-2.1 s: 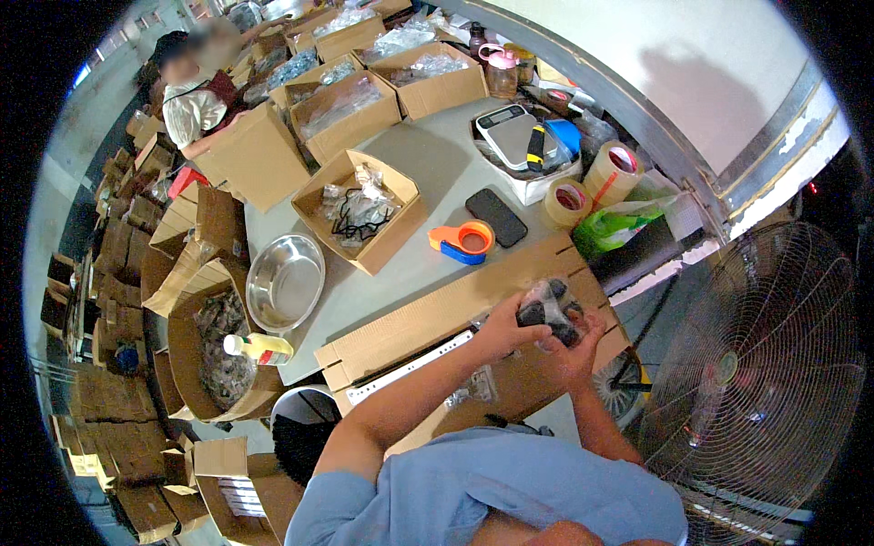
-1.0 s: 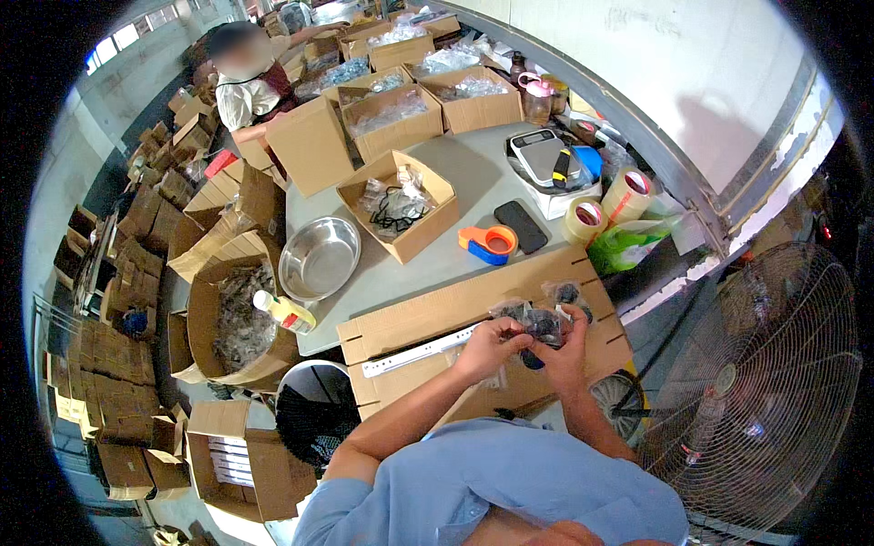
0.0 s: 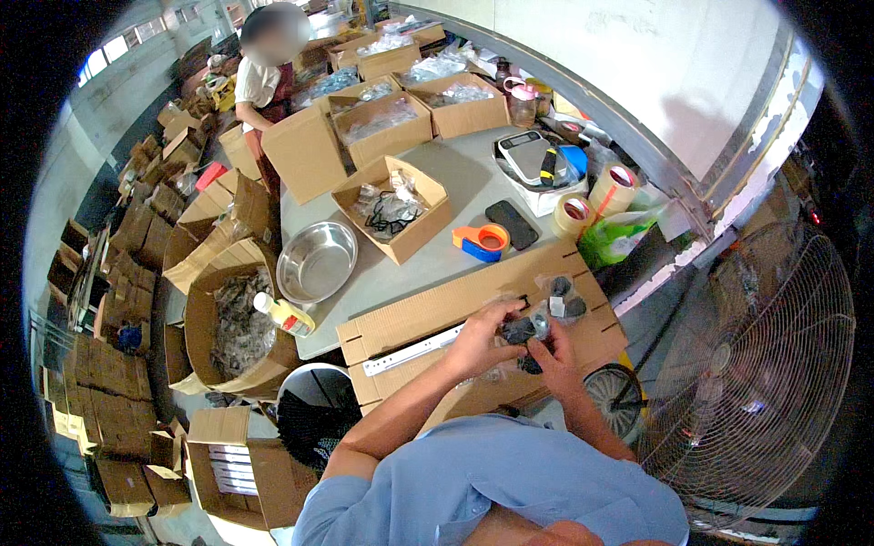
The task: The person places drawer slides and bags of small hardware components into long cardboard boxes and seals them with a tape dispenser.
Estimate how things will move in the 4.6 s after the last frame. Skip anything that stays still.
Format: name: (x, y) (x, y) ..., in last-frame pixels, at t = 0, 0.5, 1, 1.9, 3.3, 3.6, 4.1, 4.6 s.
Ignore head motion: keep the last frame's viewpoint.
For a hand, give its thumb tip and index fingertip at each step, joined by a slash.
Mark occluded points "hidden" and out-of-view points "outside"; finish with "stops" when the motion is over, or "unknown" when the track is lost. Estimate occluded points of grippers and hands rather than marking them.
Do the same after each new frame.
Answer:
clear bag of black casters: (523, 332) (519, 328) (517, 343) (502, 314) (513, 319) stops
bunch of black wire hooks: (389, 216) (389, 216) (389, 216) (389, 216) (379, 204) (378, 184) (446, 274) (521, 306)
left hand: (521, 339)/(517, 313) (518, 340)/(506, 306) (521, 344)/(510, 328) (503, 375)/(503, 337) (387, 216)/(384, 218) (382, 207)/(377, 203) (453, 317)/(452, 302) (455, 421)/(473, 381)
right hand: (527, 342)/(533, 322) (530, 346)/(543, 317) (532, 343)/(532, 323) (519, 310)/(526, 287) (413, 260)/(416, 241) (411, 268)/(412, 245) (448, 276)/(429, 287) (535, 305)/(537, 301)

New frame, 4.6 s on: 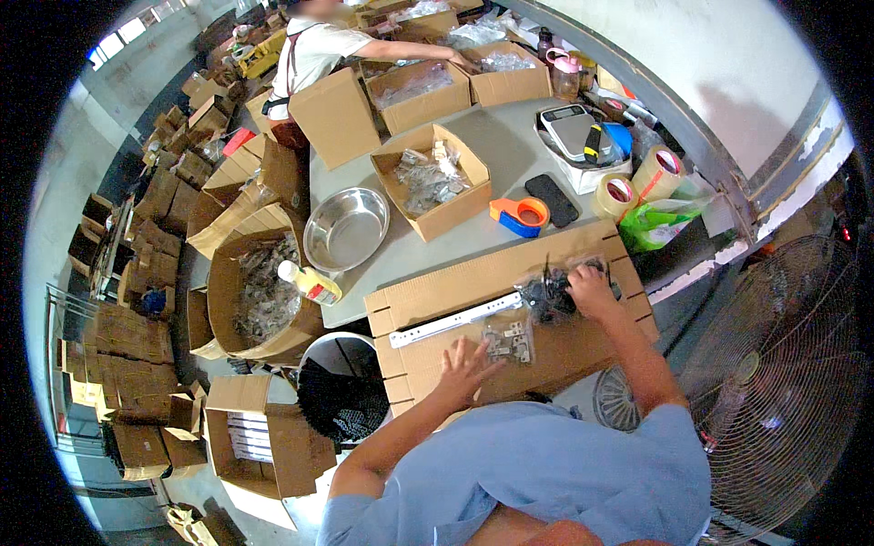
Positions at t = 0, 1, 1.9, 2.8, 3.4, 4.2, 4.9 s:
long folding cardboard box: (508, 322) (505, 312) (496, 321) (495, 338) (491, 317) (491, 317) (505, 320)
small open cardboard tray: (432, 180) (444, 174) (460, 225) (470, 244) (443, 153) (431, 174) (431, 174)
clear bags of metal hardware: (430, 177) (435, 174) (486, 242) (469, 329) (462, 328) (473, 336) (462, 334)
left hand: (479, 400)/(502, 360) (511, 368)/(510, 344) (506, 368)/(497, 344) (503, 370)/(491, 346) (491, 344)/(485, 324) (433, 329)/(409, 311) (477, 393)/(492, 361)
right hand: (571, 287)/(574, 283) (457, 189)/(458, 207) (540, 269)/(533, 249) (553, 285)/(551, 257) (462, 166)/(466, 176) (484, 271)/(485, 253) (491, 271)/(492, 251)

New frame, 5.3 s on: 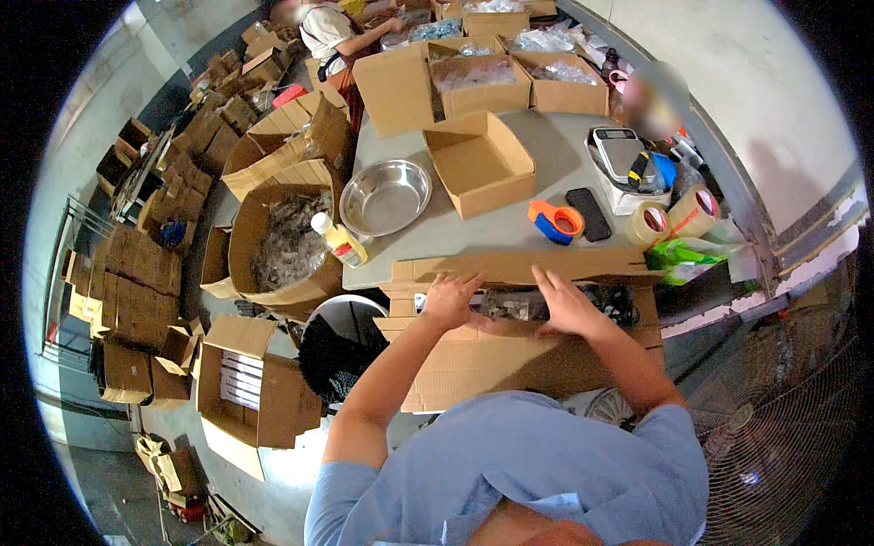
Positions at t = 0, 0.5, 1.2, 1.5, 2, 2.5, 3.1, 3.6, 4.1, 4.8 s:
long folding cardboard box: (522, 321) (528, 320) (530, 320) (528, 321) (531, 323) (534, 327) (534, 330) (540, 321) (536, 318) (531, 324)
left hand: (491, 325)/(487, 270) (496, 317)/(500, 298) (471, 324)/(473, 287) (480, 326)/(481, 296) (475, 350)/(482, 292) (485, 354)/(484, 297) (565, 350)/(576, 296) (560, 352)/(556, 283) (560, 347)/(554, 284) (568, 346)/(584, 312)
right hand: (538, 332)/(537, 275) (545, 335)/(551, 276) (579, 326)/(585, 288) (569, 325)/(577, 285) (593, 349)/(581, 292) (596, 344)/(592, 288) (598, 350)/(590, 294) (599, 315)/(599, 296) (584, 319)/(576, 311) (584, 304)/(576, 270)

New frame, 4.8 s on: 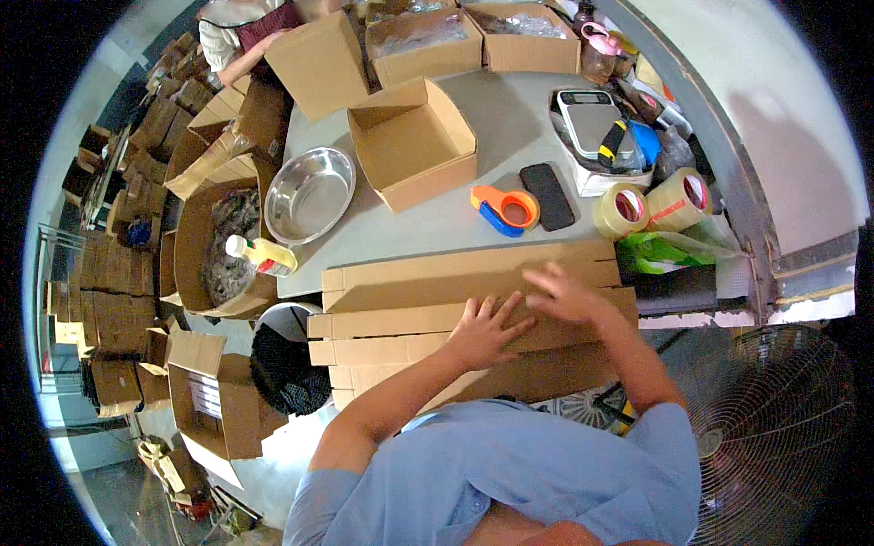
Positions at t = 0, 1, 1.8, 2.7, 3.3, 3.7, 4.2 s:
long folding cardboard box: (471, 332) (468, 335) (480, 325) (441, 324) (443, 332) (453, 322) (422, 326)
orange and blue tape dispenser: (505, 210) (561, 307) (548, 416) (402, 332) (414, 400) (495, 314) (487, 328)
left hand: (514, 358)/(532, 320) (521, 352)/(534, 320) (551, 340)/(567, 302) (392, 355)/(397, 325) (400, 357)/(402, 320) (431, 346)/(425, 296) (367, 361)/(333, 357)
right hand: (534, 307)/(525, 267) (553, 293)/(553, 286) (544, 403)/(542, 384) (388, 317)/(397, 303) (417, 386)/(422, 370) (472, 343)/(474, 319) (380, 325)/(362, 308)

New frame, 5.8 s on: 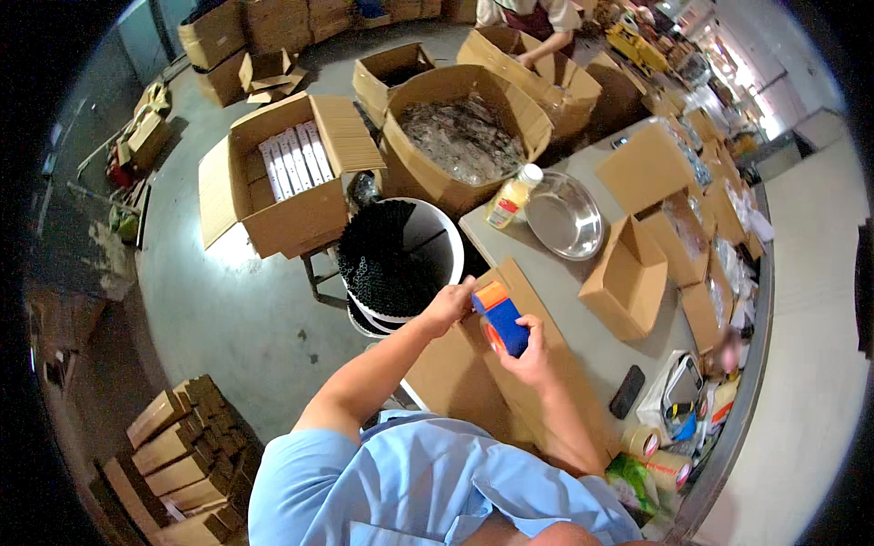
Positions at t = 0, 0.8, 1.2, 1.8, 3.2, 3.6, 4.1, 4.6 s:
long folding cardboard box: (533, 375) (528, 382) (525, 387) (531, 423) (506, 417) (509, 417) (514, 423) (487, 424)
orange and blue tape dispenser: (501, 318) (518, 357) (569, 398) (636, 471) (636, 471) (629, 463) stops
left hand: (476, 284)/(478, 294) (466, 302)/(454, 295) (489, 318)/(475, 289) (493, 424)/(540, 398) (552, 431)/(554, 415) (555, 430)/(548, 420) (569, 427)/(555, 422) (530, 467)/(538, 441)
right hand: (503, 345)/(523, 321) (518, 368)/(515, 341) (551, 416)/(544, 387) (598, 464)/(617, 455) (539, 442)/(550, 447) (534, 434)/(544, 419) (598, 449)/(602, 451) (585, 447)/(588, 452)

